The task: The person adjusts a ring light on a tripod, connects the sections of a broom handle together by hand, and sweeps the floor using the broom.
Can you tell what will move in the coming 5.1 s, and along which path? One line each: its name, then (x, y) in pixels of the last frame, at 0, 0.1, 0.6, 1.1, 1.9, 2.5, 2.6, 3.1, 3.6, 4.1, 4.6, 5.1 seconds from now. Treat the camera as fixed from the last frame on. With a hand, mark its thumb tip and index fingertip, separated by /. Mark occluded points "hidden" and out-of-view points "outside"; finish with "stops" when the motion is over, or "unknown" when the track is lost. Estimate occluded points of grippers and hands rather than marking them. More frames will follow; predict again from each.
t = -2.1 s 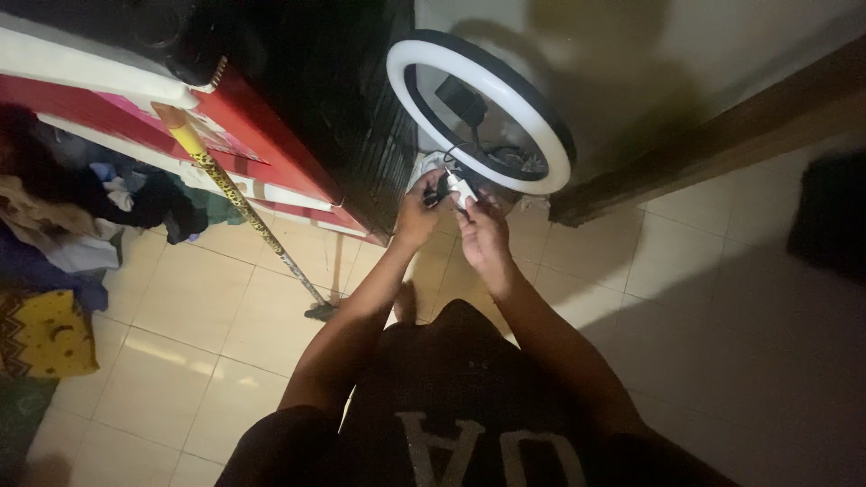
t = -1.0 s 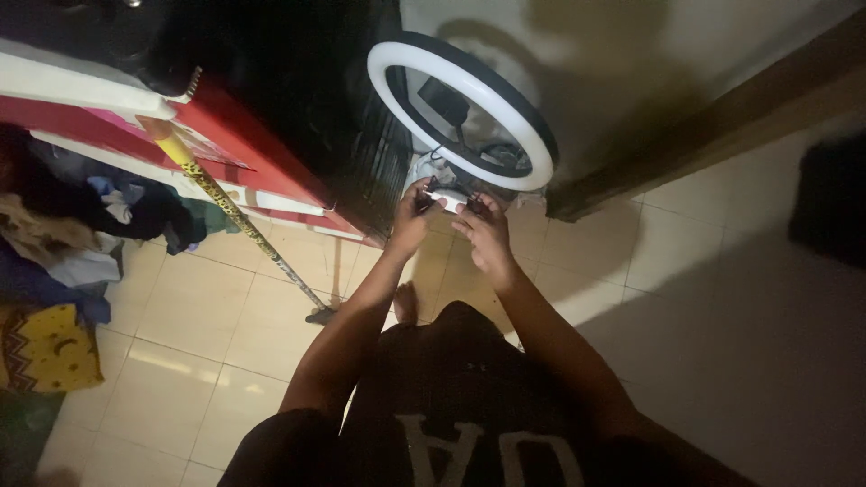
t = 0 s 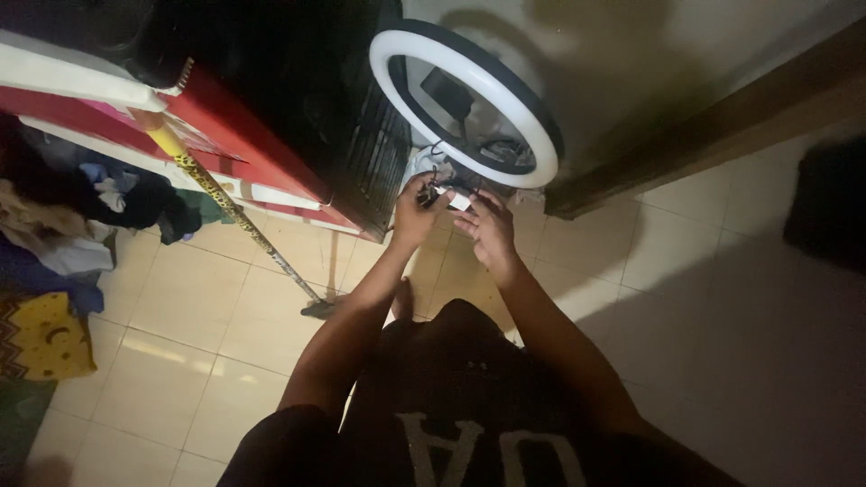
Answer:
white power adapter with black cable: (451, 198) (449, 197) (448, 193) (446, 188) (437, 182) (439, 184) (440, 184) (432, 182) (422, 180) (423, 180) (412, 193) (433, 199)
left hand: (451, 194)/(441, 176) (449, 191)/(437, 174) (443, 177)/(442, 171) (438, 173)/(444, 180) (440, 184)/(434, 162) (435, 179)/(437, 168) (432, 179)/(435, 171) (423, 175)/(436, 179) (416, 182)/(414, 164) (439, 190)/(418, 153) (432, 196)/(400, 162) (442, 212)/(438, 181)
right hand: (474, 197)/(475, 188) (473, 198)/(474, 191) (468, 198)/(467, 197) (464, 199)/(461, 196) (463, 201)/(462, 197) (464, 195)/(468, 194) (465, 193)/(468, 192) (468, 195)/(466, 195) (459, 198)/(459, 190) (452, 207)/(458, 195) (448, 209)/(450, 195) (455, 205)/(450, 194)

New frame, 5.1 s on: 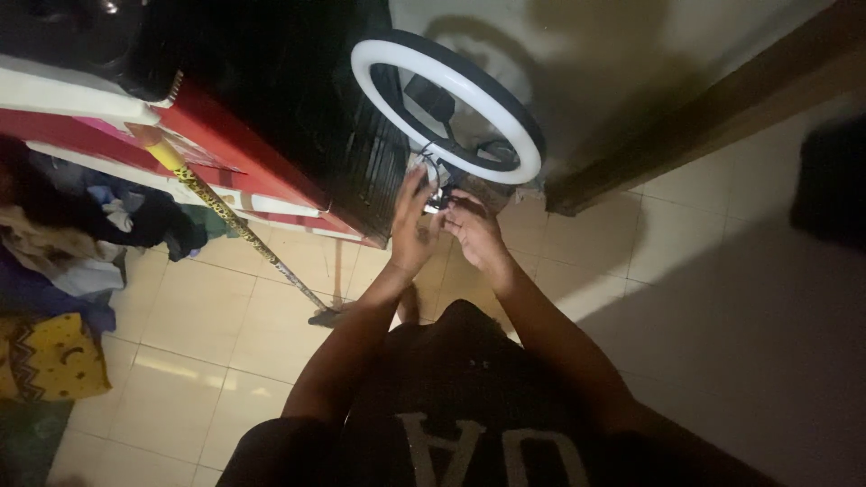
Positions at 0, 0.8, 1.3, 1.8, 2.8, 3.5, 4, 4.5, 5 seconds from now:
ring light on black tripod: (448, 108) (448, 108) (448, 108) (448, 108) (448, 108) (448, 108) (448, 108) (348, 111) (292, 119)
white power adapter with black cable: (433, 199) (444, 166) (451, 170) (430, 152) (435, 123) (449, 130) (432, 146) (362, 126) (316, 133)
left hand: (441, 212)/(435, 181) (451, 184)/(455, 146) (456, 190)/(466, 153) (447, 166)/(401, 114) (440, 134)/(418, 109) (453, 147)/(438, 112) (421, 154)/(411, 126) (359, 112)/(346, 89) (360, 119)/(355, 98)
right hand: (456, 204)/(450, 193) (463, 196)/(455, 191) (465, 192)/(465, 182) (451, 195)/(455, 163) (454, 159)/(466, 138) (448, 194)/(466, 151) (460, 224)/(463, 206) (410, 178)/(427, 147) (410, 174)/(419, 146)

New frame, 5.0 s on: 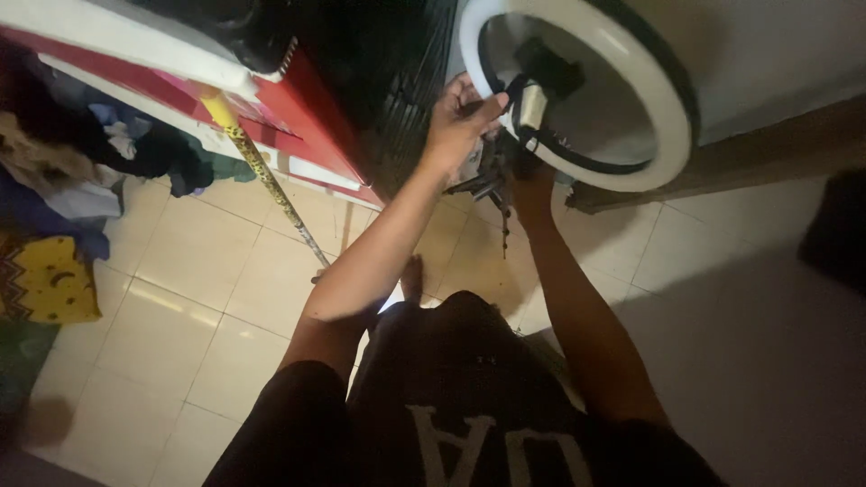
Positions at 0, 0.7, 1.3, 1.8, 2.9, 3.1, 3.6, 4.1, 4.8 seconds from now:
ring light on black tripod: (579, 85) (641, 64) (645, 54) (620, 92) (607, 119) (620, 118) stops
white power adapter with black cable: (530, 107) (529, 112) (552, 109) (580, 129) (578, 142) stops
left hand: (501, 100)/(491, 78) (522, 125)/(512, 81) (525, 114)/(500, 86) (523, 135)/(503, 114) (502, 156)/(490, 138) (494, 213)/(487, 196) (397, 272)/(402, 266) (343, 273)/(351, 283) (298, 216)/(339, 197)
right hand: (504, 164)/(519, 135) (537, 184)/(540, 165) (524, 160)/(532, 152) (529, 167)/(529, 155) (533, 194)/(549, 165) (540, 244)/(536, 237) (448, 244)/(444, 245) (377, 235)/(372, 236) (311, 246)/(297, 216)

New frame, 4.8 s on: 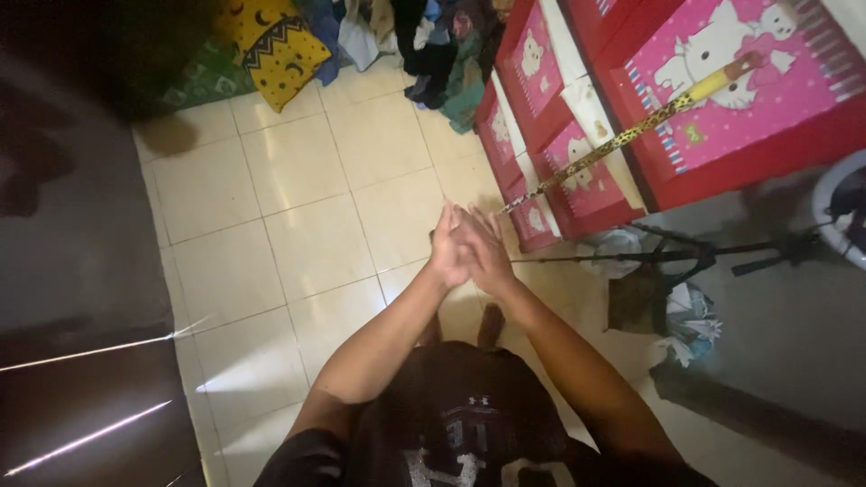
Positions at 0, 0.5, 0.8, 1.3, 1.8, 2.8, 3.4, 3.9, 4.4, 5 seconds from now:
broom with yellow leopard-print handle: (564, 174) (564, 184) (555, 187) (574, 299) (612, 300) (658, 288) (627, 306) (603, 346) (608, 346) (622, 334)
left hand: (445, 208)/(483, 210) (493, 299)/(493, 262) (486, 299)/(485, 278) (540, 289)/(543, 287) (565, 270)/(549, 267) (571, 279)/(568, 277) (554, 282)/(540, 274) (553, 324)/(535, 316) (560, 332)/(539, 314) (570, 314)/(548, 309)
right hand: (459, 245)/(459, 212) (591, 159)/(595, 157) (549, 162)/(554, 178) (738, 401)/(669, 383) outside outside outside outside outside outside

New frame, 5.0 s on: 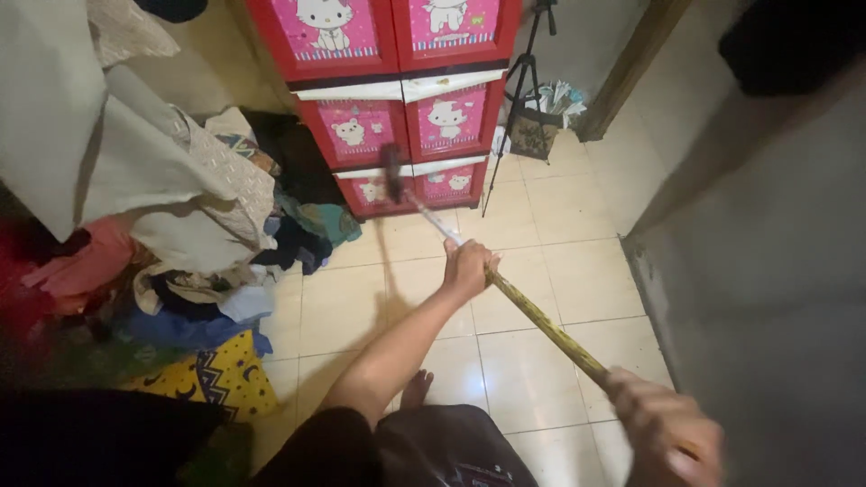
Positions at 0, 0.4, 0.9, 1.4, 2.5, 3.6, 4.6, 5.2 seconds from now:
broom with yellow leopard-print handle: (490, 273) (473, 263) (477, 274) (483, 276) (486, 263) (532, 291) (497, 273) (521, 260)
left hand: (498, 257)/(486, 270) (479, 241)/(470, 256) (476, 265)/(470, 273) (468, 277)/(468, 279) (472, 265)/(471, 263) (516, 291)/(514, 293) (483, 273)/(482, 269) (510, 261)/(510, 263)
right hand: (677, 460)/(660, 452) (650, 476)/(643, 469) (659, 469)/(649, 470) (682, 453)/(652, 460) (685, 435)/(656, 449) outside (665, 406)/(643, 420) (702, 443)/(669, 449)

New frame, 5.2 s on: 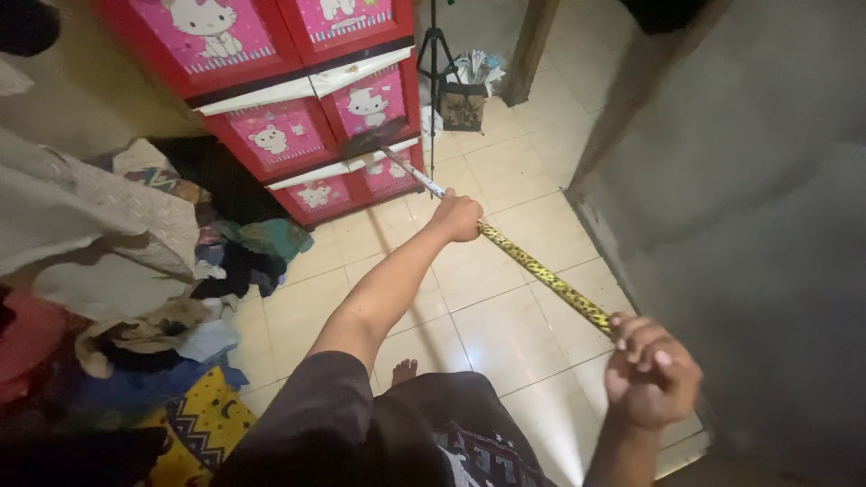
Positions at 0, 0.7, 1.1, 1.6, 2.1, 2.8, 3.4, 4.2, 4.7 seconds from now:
broom with yellow leopard-print handle: (482, 226) (486, 240) (468, 232) (483, 229) (511, 231) (509, 244) (516, 252) (522, 207) (505, 222)
left hand: (472, 228)/(472, 230) (475, 238)/(472, 236) (457, 229)/(457, 228) (473, 232)/(470, 231) (505, 226)/(501, 229) (503, 235)/(496, 239) (508, 250)/(508, 248) (510, 203)/(507, 201) (487, 220)/(482, 217)
right hand: (673, 369)/(644, 381) (704, 393)/(670, 408) (625, 339)/(606, 355) (704, 385)/(671, 396) (795, 440)/(762, 443) (760, 422)/(728, 419) (814, 436)/(771, 437) (811, 419)/(765, 427) (767, 422)/(774, 430)

